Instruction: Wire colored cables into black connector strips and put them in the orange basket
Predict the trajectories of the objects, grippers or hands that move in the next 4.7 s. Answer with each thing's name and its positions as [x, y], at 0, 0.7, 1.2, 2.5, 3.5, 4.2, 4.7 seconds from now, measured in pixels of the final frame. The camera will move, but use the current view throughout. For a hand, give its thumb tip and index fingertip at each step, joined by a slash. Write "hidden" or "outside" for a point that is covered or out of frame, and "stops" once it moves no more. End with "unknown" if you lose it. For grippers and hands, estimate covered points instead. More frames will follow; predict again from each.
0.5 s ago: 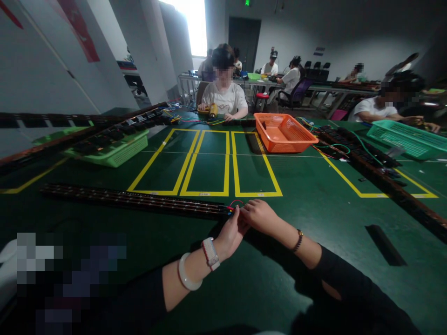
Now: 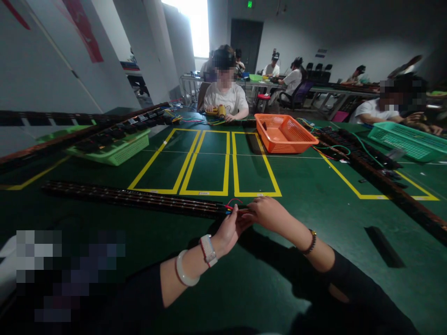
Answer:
left hand: [238, 205]/[246, 211] [240, 206]/[246, 210] [241, 205]/[251, 212] [240, 207]/[248, 211] [248, 216]/[256, 218] [244, 208]/[251, 209] [238, 207]/[241, 210]
right hand: [244, 216]/[249, 213] [253, 215]/[249, 214] [244, 196]/[248, 200] [249, 198]/[256, 203] [250, 210]/[259, 203] [243, 206]/[242, 207] [242, 215]/[240, 211]

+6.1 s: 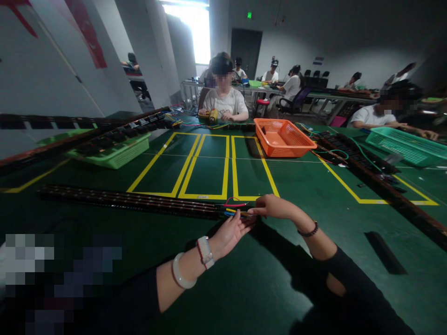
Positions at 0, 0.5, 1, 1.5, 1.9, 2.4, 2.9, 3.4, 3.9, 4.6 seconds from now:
long black connector strip with colored wires: [140, 203] [139, 202] [138, 201] [137, 201] [135, 201] [132, 201] [166, 188] [268, 165] [326, 133] hidden
left hand: [242, 212]/[248, 211] [240, 210]/[250, 215] [239, 210]/[249, 213] [246, 215]/[255, 221] [264, 247]/[263, 263] [264, 252]/[264, 265] [263, 254]/[265, 265] [263, 253]/[265, 264] [264, 254]/[265, 264] [260, 246]/[262, 246]
right hand: [247, 212]/[257, 215] [249, 206]/[258, 211] [249, 218]/[262, 225] [251, 213]/[260, 218] [224, 210]/[227, 200] [202, 215]/[208, 205] [233, 193]/[234, 183] [326, 185]/[332, 171] [370, 155]/[387, 158] unknown

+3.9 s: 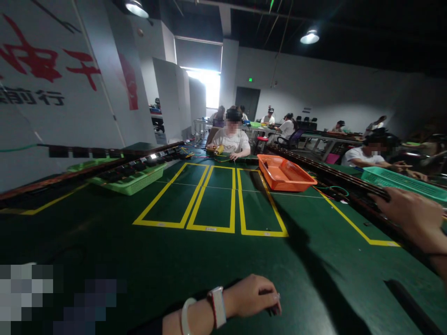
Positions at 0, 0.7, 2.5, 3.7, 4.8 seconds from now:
long black connector strip with colored wires: [325, 172] hidden [293, 173] stops
shorter black connector strip with colored wires: [140, 167] [140, 167] hidden [177, 245] [160, 248]
left hand: [280, 299]/[283, 315] [276, 289]/[277, 290] unknown

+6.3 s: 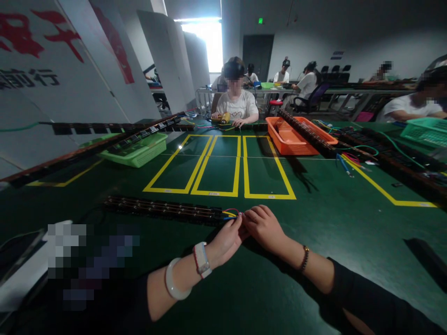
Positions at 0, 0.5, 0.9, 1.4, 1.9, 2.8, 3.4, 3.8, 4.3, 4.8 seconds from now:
left hand: [243, 216]/[246, 215] [245, 216]/[251, 218] [245, 215]/[252, 221] [247, 219]/[253, 224] [247, 220]/[252, 225] [244, 217]/[250, 225] [245, 218]/[249, 224] [252, 223]/[259, 233] [252, 223]/[257, 238] [250, 220]/[260, 234]
right hand: [244, 224]/[239, 219] [250, 231]/[251, 222] [249, 228]/[255, 230] [257, 212]/[255, 212] [256, 233]/[257, 224] [257, 216]/[255, 214] [251, 239]/[245, 231] [256, 227]/[250, 224] [248, 222]/[246, 209] [242, 217]/[250, 219]

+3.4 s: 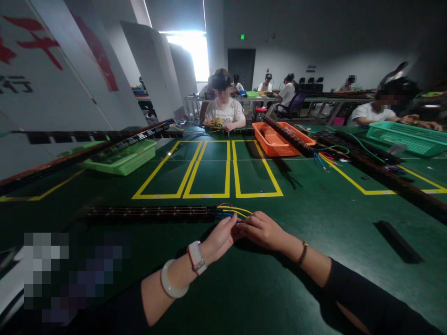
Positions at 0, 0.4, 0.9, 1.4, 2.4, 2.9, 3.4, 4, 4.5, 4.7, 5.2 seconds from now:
left hand: [238, 216]/[241, 221] [244, 219]/[251, 229] [244, 220]/[250, 233] [242, 217]/[252, 228] [233, 214]/[238, 216] [228, 219]/[237, 224] [224, 226]/[222, 234] [217, 225]/[216, 221] [241, 226]/[250, 231] [231, 214]/[240, 214] [234, 213]/[236, 216]
right hand: [244, 234]/[238, 228] [248, 224]/[243, 221] [241, 220]/[238, 208] [235, 216]/[242, 217] [238, 220]/[236, 217] [238, 217]/[237, 214] [240, 216]/[237, 215] [240, 216]/[237, 215] [235, 222]/[232, 213] [237, 219]/[233, 213] [236, 226]/[233, 217]

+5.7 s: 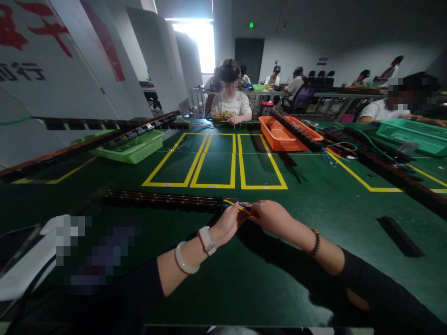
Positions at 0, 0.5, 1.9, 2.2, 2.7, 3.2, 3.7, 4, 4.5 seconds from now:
left hand: [240, 204]/[248, 205] [240, 203]/[247, 206] [242, 203]/[247, 206] [241, 204]/[247, 207] [243, 205]/[245, 207] [249, 207]/[255, 213] [247, 204]/[254, 217] [244, 202]/[255, 212] [243, 202]/[249, 203]
right hand: [252, 217]/[253, 215] [250, 215]/[252, 212] [251, 210]/[260, 213] [254, 202]/[262, 206] [245, 220]/[248, 210] [256, 210]/[252, 213] [245, 206]/[245, 200] [244, 205]/[246, 206] [246, 207]/[244, 206]

